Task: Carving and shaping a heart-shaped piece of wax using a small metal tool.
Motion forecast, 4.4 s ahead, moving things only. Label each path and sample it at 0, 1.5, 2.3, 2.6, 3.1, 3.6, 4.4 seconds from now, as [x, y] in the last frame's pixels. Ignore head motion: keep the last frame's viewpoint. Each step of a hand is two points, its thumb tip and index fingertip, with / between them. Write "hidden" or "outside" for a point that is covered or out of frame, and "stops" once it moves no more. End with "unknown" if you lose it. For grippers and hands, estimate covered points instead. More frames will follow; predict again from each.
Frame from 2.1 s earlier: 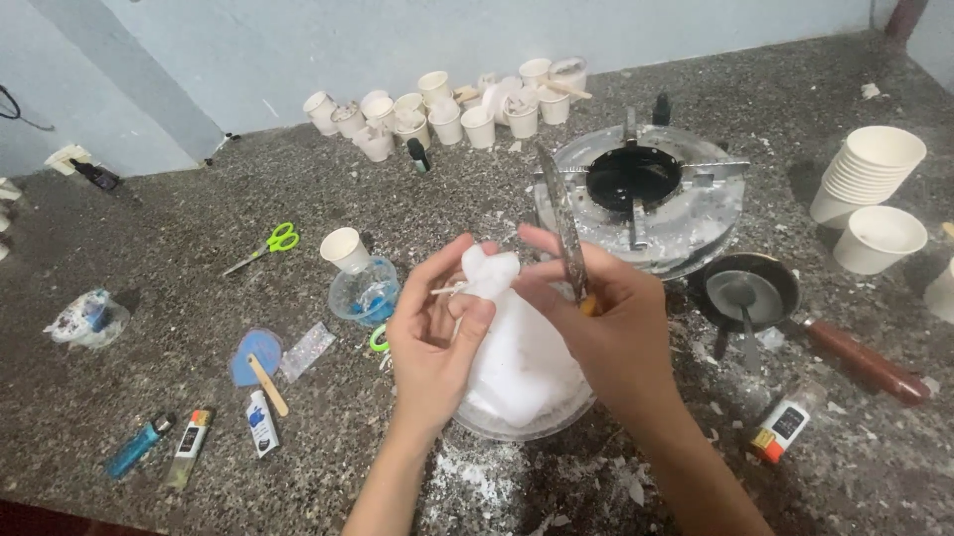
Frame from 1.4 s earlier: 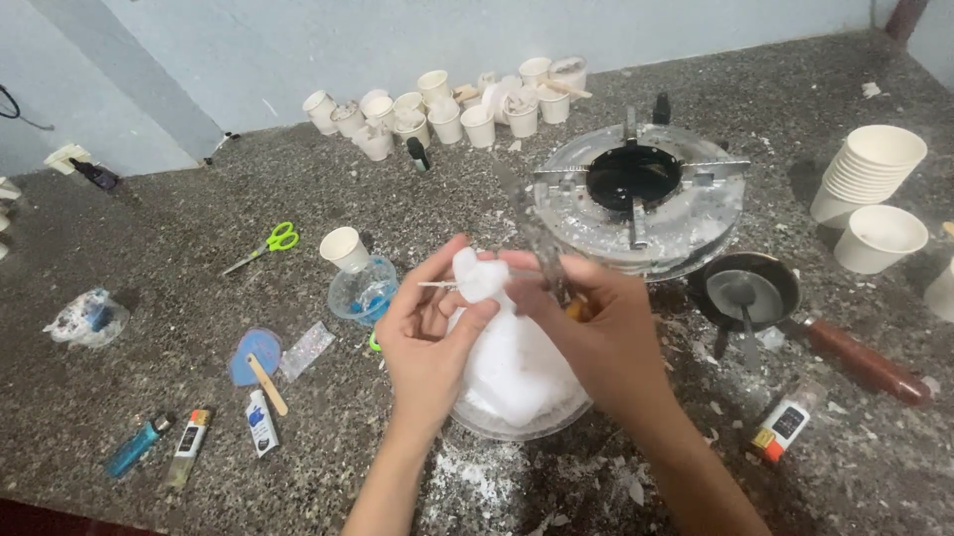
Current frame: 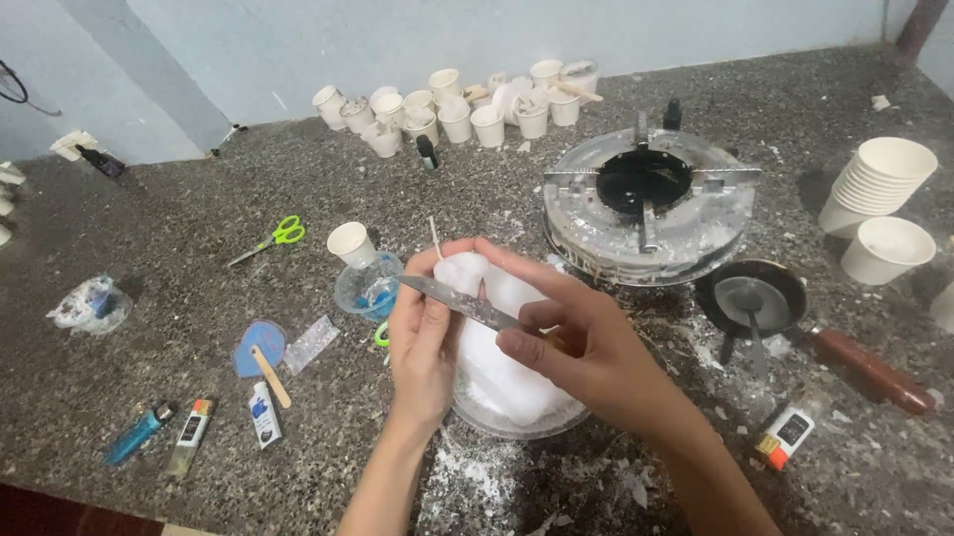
white heart-shaped wax candle with wick: [461, 272] [460, 294] [463, 286] [451, 276] [455, 268] [470, 271] [484, 286]
small metal knife with orange handle: [499, 320] [499, 335] [505, 326] [501, 315] [543, 297] [554, 302] [571, 297]
left hand: [443, 290]/[464, 249] [444, 309]/[442, 283] [451, 300]/[446, 269] [435, 282]/[455, 246] [457, 288]/[448, 254] [479, 294]/[449, 267] [508, 307]/[466, 249]
right hand: [497, 336]/[476, 247] [499, 360]/[479, 283] [504, 344]/[490, 282] [500, 335]/[482, 267] [542, 284]/[494, 249] [509, 309]/[485, 268] [517, 290]/[497, 277]

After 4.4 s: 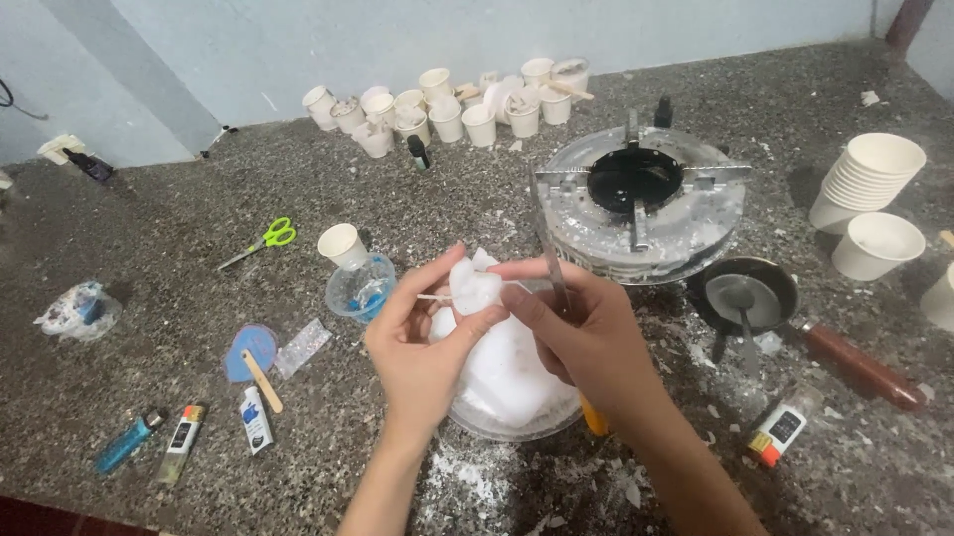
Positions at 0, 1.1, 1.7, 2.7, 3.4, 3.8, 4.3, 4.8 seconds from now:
white heart-shaped wax candle with wick: [474, 287] [447, 287] [445, 293] [443, 275] [491, 280] [480, 287] [449, 274] [466, 278]
small metal knife with orange handle: [562, 298] [506, 297] [498, 309] [521, 288] [572, 285] [559, 289] [520, 289] [526, 283]
left hand: [499, 309]/[455, 250] [423, 284]/[482, 260] [413, 280]/[481, 260] [420, 289]/[449, 248] [504, 308]/[472, 254] [499, 308]/[457, 267] [477, 293]/[419, 258] [492, 300]/[439, 264]
right hand: [507, 292]/[487, 279] [511, 310]/[497, 310] [501, 317]/[487, 314] [509, 300]/[498, 315] [524, 286]/[515, 295] [512, 292]/[494, 266] [511, 299]/[495, 274] [536, 283]/[503, 256]

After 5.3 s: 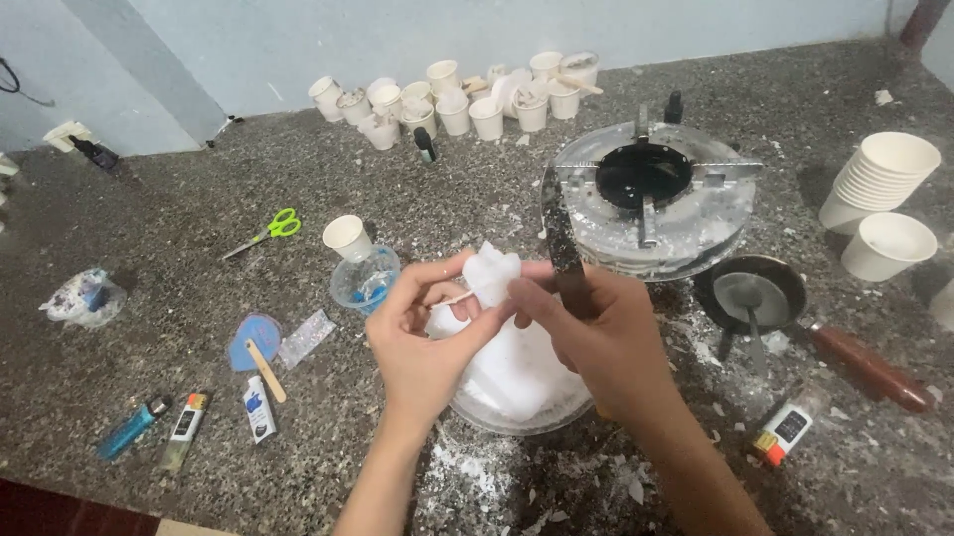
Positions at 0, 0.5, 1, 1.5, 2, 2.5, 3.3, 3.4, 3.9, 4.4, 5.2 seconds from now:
white heart-shaped wax candle with wick: [490, 277] [492, 275] [494, 282] [478, 274] [465, 260] [465, 263] [458, 265] [459, 267] [463, 276] [440, 257] [401, 245]
small metal knife with orange handle: [572, 286] [578, 283] [577, 293] [579, 292] [552, 302] [514, 303] [508, 302] [507, 301] [518, 294] [518, 292] [510, 305]
left hand: [511, 304]/[468, 258] [493, 299]/[467, 266] [473, 282]/[484, 287] [471, 286]/[470, 269] [470, 285]/[450, 255] [477, 291]/[447, 272] [468, 298]/[442, 282] [470, 299]/[443, 282] [480, 301]/[453, 287] [466, 284]/[430, 276] [426, 267]/[393, 268]
right hand: [518, 284]/[518, 305] [526, 290]/[527, 313] [502, 275]/[499, 307] [518, 284]/[492, 259] [557, 266]/[494, 257] [504, 305]/[489, 247] [494, 315]/[483, 267] [496, 316]/[489, 261] [506, 309]/[497, 258] [508, 299]/[490, 242] [499, 315]/[481, 289]

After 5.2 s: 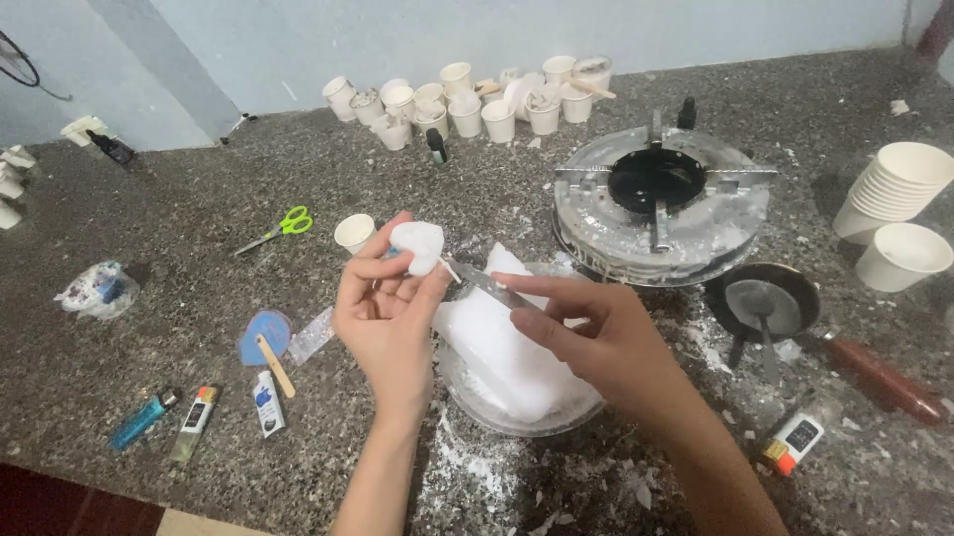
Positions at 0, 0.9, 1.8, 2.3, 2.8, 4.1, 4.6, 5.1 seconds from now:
white heart-shaped wax candle with wick: [417, 244] [472, 273] [470, 281] [458, 270] [461, 260] [457, 272] [457, 271] [446, 271]
small metal knife with orange handle: [525, 307] [524, 301] [524, 305] [542, 290] [511, 316] [513, 310] [540, 324] [523, 336]
left hand: [441, 267]/[409, 267] [486, 294]/[460, 295] [494, 308]/[462, 306] [478, 302]/[443, 290] [457, 293]/[435, 274] [457, 305]/[438, 296] [451, 297]/[444, 269] [431, 295]/[444, 257]
right hand: [514, 317]/[496, 290] [512, 307]/[549, 352] [510, 318]/[501, 263] [531, 293]/[517, 231] [496, 330]/[481, 252] [499, 329]/[495, 282] [529, 318]/[520, 250] [511, 327]/[497, 269]

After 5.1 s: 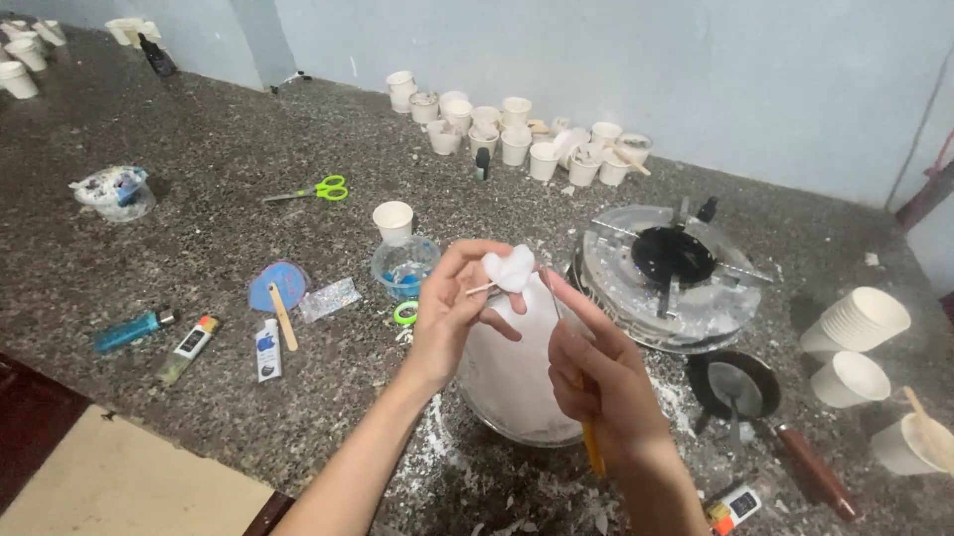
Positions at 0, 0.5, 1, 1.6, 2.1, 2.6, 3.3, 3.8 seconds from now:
white heart-shaped wax candle with wick: [508, 268] [508, 254] [515, 250] [525, 256] [523, 259] [521, 261] [524, 265] [528, 271]
small metal knife with orange handle: [566, 339] [563, 321] [547, 312] [553, 314] [555, 315] [553, 317] [558, 318] [563, 319]
left hand: [493, 287]/[506, 255] [495, 254]/[510, 246] [493, 249]/[517, 234] [514, 270]/[526, 231] [512, 270]/[529, 247] [510, 263]/[530, 252] [511, 270]/[527, 260] [512, 274]/[538, 257]
right hand: [561, 329]/[546, 276] [561, 324]/[554, 263] [538, 316]/[552, 244] [547, 319]/[555, 239] [549, 325]/[552, 241] [547, 326]/[549, 242] stops

